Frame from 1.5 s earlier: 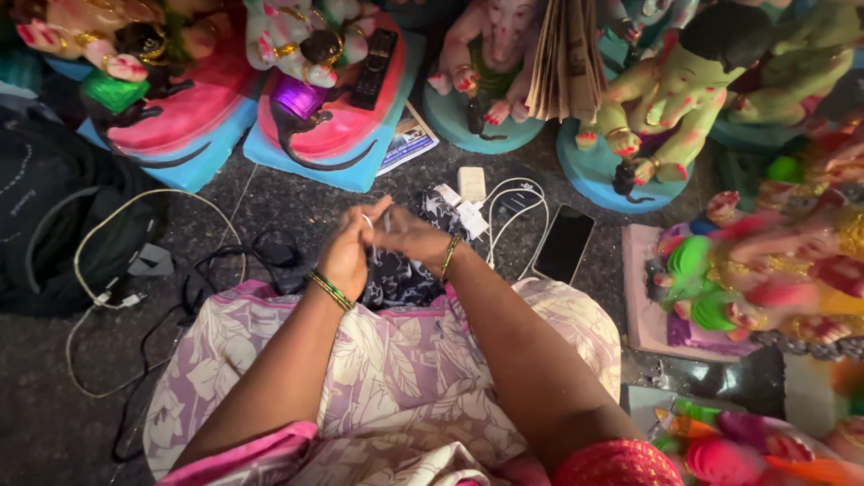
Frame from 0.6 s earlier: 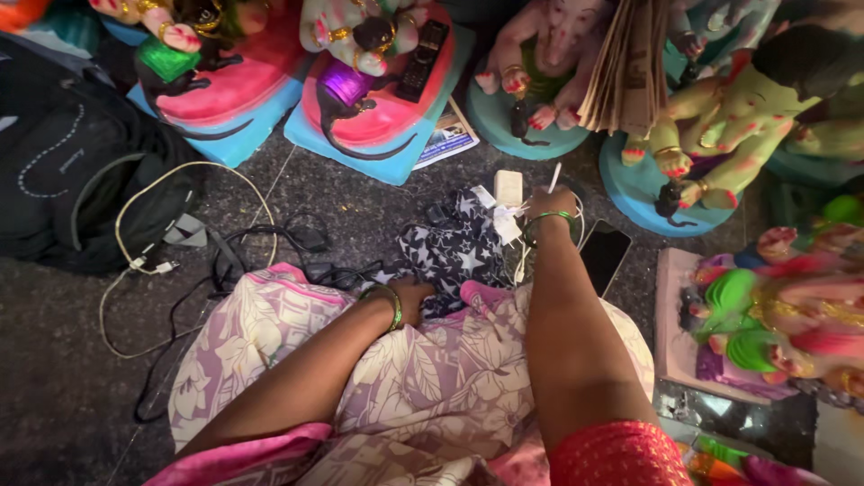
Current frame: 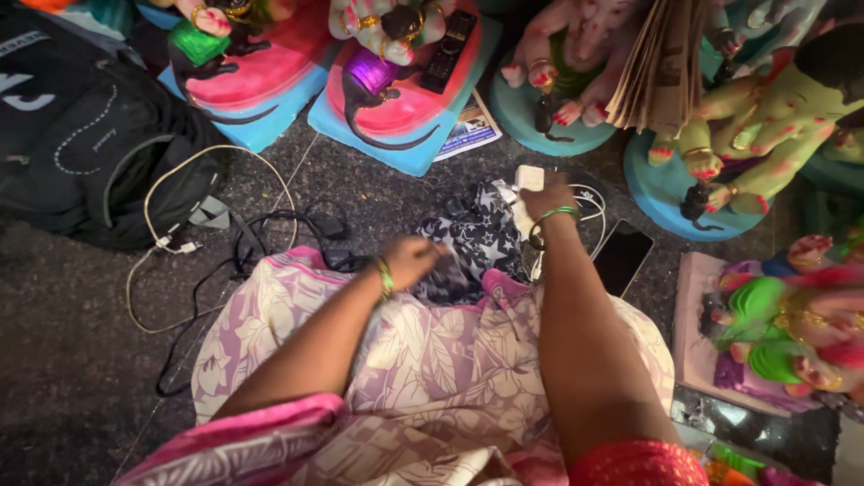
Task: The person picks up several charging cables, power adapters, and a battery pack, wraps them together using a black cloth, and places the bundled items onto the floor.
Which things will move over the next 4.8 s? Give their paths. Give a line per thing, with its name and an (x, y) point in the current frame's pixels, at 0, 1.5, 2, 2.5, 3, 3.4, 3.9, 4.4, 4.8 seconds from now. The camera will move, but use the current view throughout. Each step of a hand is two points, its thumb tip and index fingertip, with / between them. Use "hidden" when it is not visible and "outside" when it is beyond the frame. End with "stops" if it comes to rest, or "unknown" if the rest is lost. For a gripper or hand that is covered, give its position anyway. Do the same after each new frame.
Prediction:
black cloth with white star print: (470, 243) (468, 211) (438, 227) (437, 160) (419, 194) (460, 220) (492, 213) (494, 210) (530, 206)
black laptop power adapter with cord: (317, 232) hidden hidden (376, 220) (389, 227) (421, 232) (457, 217) (448, 201) (466, 217)
left hand: (441, 256)/(431, 262) (359, 190)/(334, 189) (393, 203)/(395, 195) (486, 220)/(484, 181) (501, 206)/(501, 173) (330, 125)/(361, 133) (336, 167)/(361, 162) (147, 48)/(153, 45) (257, 101)/(195, 80)
right hand: (517, 193)/(548, 176) (493, 208)/(500, 186) (447, 223)/(436, 195) (447, 229)/(446, 197) (439, 206)/(435, 195) (430, 217)/(442, 202) (457, 191)/(482, 186) (461, 195)/(490, 182) (532, 180)/(556, 187)

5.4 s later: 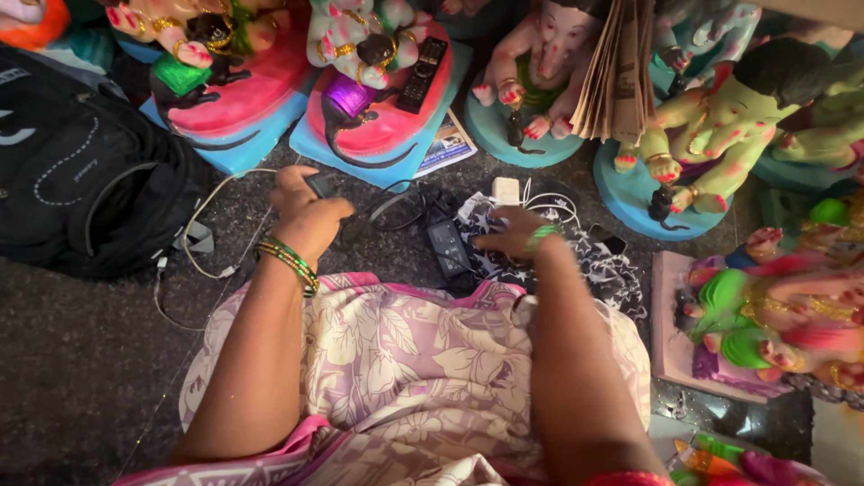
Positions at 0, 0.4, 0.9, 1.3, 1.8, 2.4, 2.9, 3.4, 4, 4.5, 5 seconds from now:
black laptop power adapter with cord: (447, 247) (437, 228) (432, 236) (418, 211) (388, 211) (410, 189) (393, 203) (349, 195) (364, 213) (265, 183) (337, 223)
left hand: (344, 205)/(306, 172) (344, 180)/(317, 186) (330, 221)/(323, 211) (343, 222)/(344, 222) (403, 207)/(389, 210) (371, 209)/(377, 208) (371, 202)/(349, 207) (347, 173)/(334, 178) (343, 176)/(347, 156) (195, 141)/(262, 128) (312, 177)/(378, 186)
right hand: (478, 249)/(493, 213) (421, 245)/(451, 232) (425, 266)/(458, 236) (414, 245)/(449, 206) (378, 252)/(422, 221) (408, 209)/(421, 188) (393, 217)/(403, 201) (399, 210)/(388, 218) (468, 206)/(464, 183) (490, 210)/(492, 198) (429, 210)/(454, 171)

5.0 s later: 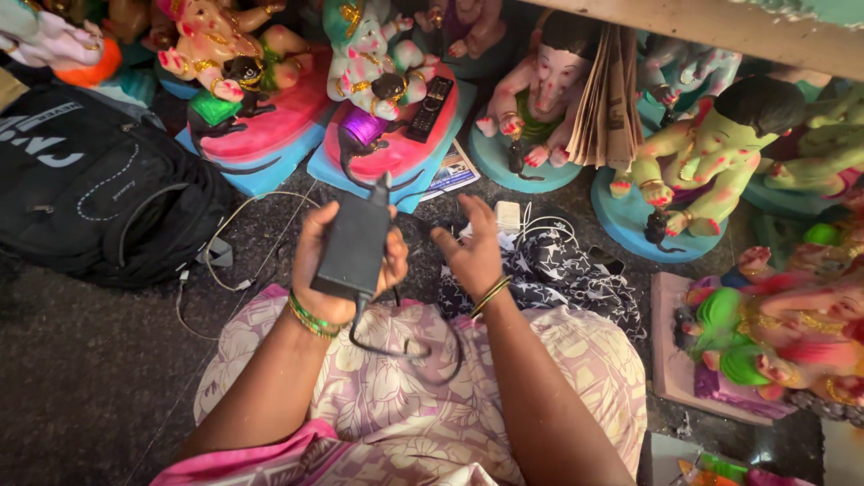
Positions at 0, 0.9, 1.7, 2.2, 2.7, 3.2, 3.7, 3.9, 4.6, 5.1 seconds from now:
black laptop power adapter with cord: (354, 247) (387, 280) (110, 160) (70, 177) (40, 190) (82, 196) (79, 215) (40, 231) (15, 289) (310, 276)
left hand: (334, 205)/(392, 215) (342, 268)/(416, 249) (81, 176)/(116, 123) outside/(6, 145) (31, 145)/(58, 123) (52, 183)/(88, 152) (36, 215)/(85, 166) (20, 209)/(56, 177) (1, 268)/(39, 227) (298, 257)/(326, 234)
right hand: (439, 237)/(463, 202) (444, 217)/(441, 208) (516, 203)/(516, 191) (512, 266)/(525, 249) (546, 246)/(538, 195) (524, 255)/(519, 226) (496, 217)/(491, 211) (477, 212)/(477, 211) (441, 219)/(441, 217) (466, 248)/(451, 239)

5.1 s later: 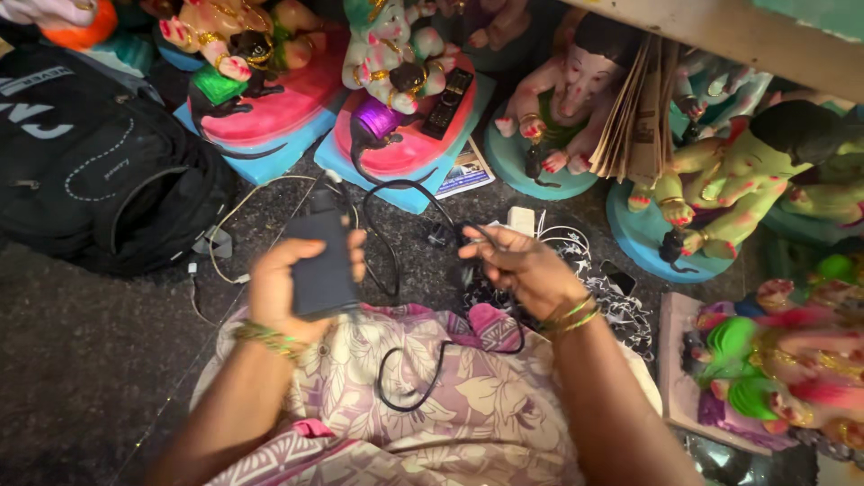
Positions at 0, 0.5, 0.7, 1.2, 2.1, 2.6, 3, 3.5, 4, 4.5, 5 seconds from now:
black laptop power adapter with cord: (321, 265) (369, 266) (377, 276) (348, 304) (323, 297) (308, 268) (330, 257) (361, 288) (375, 276) (374, 266) (379, 253)
left hand: (312, 245)/(340, 221) (364, 253)/(402, 231) (371, 265)/(414, 245) (335, 292)/(389, 274) (300, 283)/(357, 257) (283, 261)/(334, 225) (322, 243)/(350, 226) (358, 241)/(373, 249) (351, 234)/(380, 244) (356, 224)/(365, 228) (352, 218)/(377, 220)
right hand: (483, 246)/(466, 235) (449, 262)/(433, 266) (463, 256)/(452, 247) (533, 246)/(527, 232) (536, 254)/(540, 245) (409, 312)/(402, 290) (551, 213)/(556, 206) (508, 292)/(489, 267) (415, 321)/(386, 290) (426, 269)/(425, 242) (474, 253)/(481, 248)

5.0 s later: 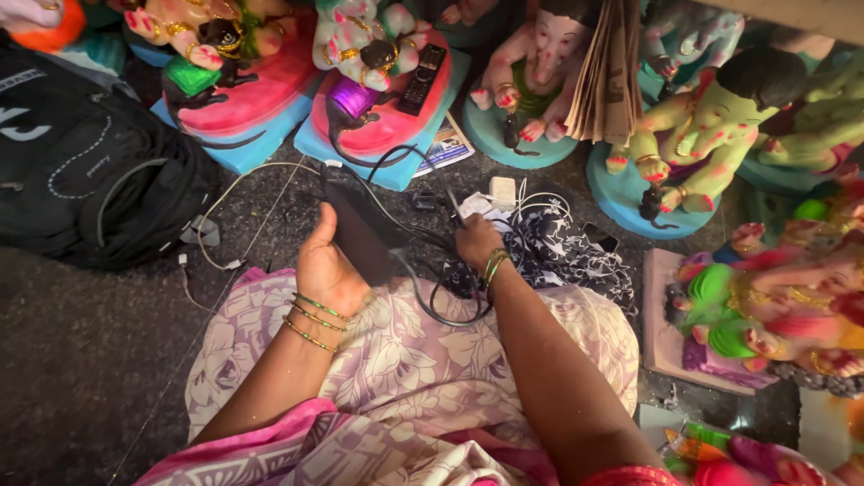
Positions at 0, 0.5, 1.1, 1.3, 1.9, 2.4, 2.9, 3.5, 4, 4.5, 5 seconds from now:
black laptop power adapter with cord: (362, 236) (352, 222) (370, 224) (368, 218) (425, 260) (409, 262) (347, 194) (417, 253) (386, 232) (370, 209) (400, 251)
left hand: (325, 202)/(350, 201) (307, 204)/(336, 196) (340, 219)/(319, 207) (341, 219)/(335, 210) (388, 242)/(413, 252) (394, 254)/(376, 233) (318, 208)/(337, 200) (385, 235)/(382, 215) (374, 233)/(349, 221) (343, 215)/(347, 218) (363, 221)/(372, 214)
right hand: (461, 230)/(468, 225) (440, 216)/(433, 229) (465, 256)/(429, 223) (391, 329)/(352, 296) (428, 227)/(406, 234) (426, 229)/(420, 224) (390, 286)/(395, 291) (421, 208)/(449, 194) (402, 262)/(417, 254) (375, 272)/(370, 280) (421, 229)/(426, 213)

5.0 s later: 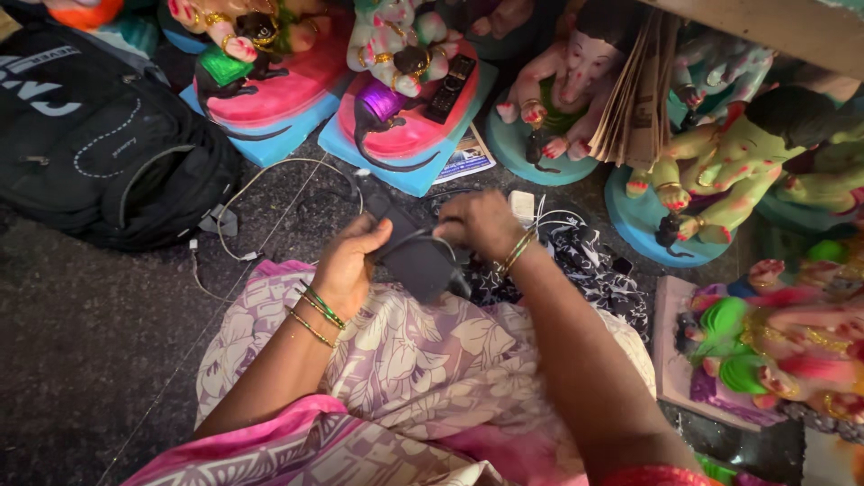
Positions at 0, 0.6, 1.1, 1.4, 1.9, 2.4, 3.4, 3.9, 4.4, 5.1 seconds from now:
black laptop power adapter with cord: (416, 257) (384, 233) (379, 219) (406, 226) (417, 247) (389, 245) (388, 267) (370, 252) (372, 251) (342, 196)
left hand: (383, 224)/(393, 218) (366, 222)/(351, 212) (346, 218)/(357, 213) (367, 210)/(387, 209) (383, 219)/(385, 212) (374, 225)/(371, 209) (391, 231)/(404, 223) (372, 221)/(375, 204) (368, 213)/(380, 208) (336, 183)/(313, 168)
right hand: (438, 236)/(443, 222) (460, 217)/(475, 219) (388, 294)/(393, 291) (407, 264)/(409, 256) (489, 194)/(489, 188) (491, 190)/(497, 183) (481, 222)/(482, 219) (476, 222)/(466, 204) (434, 239)/(442, 253) (415, 280)/(406, 286)

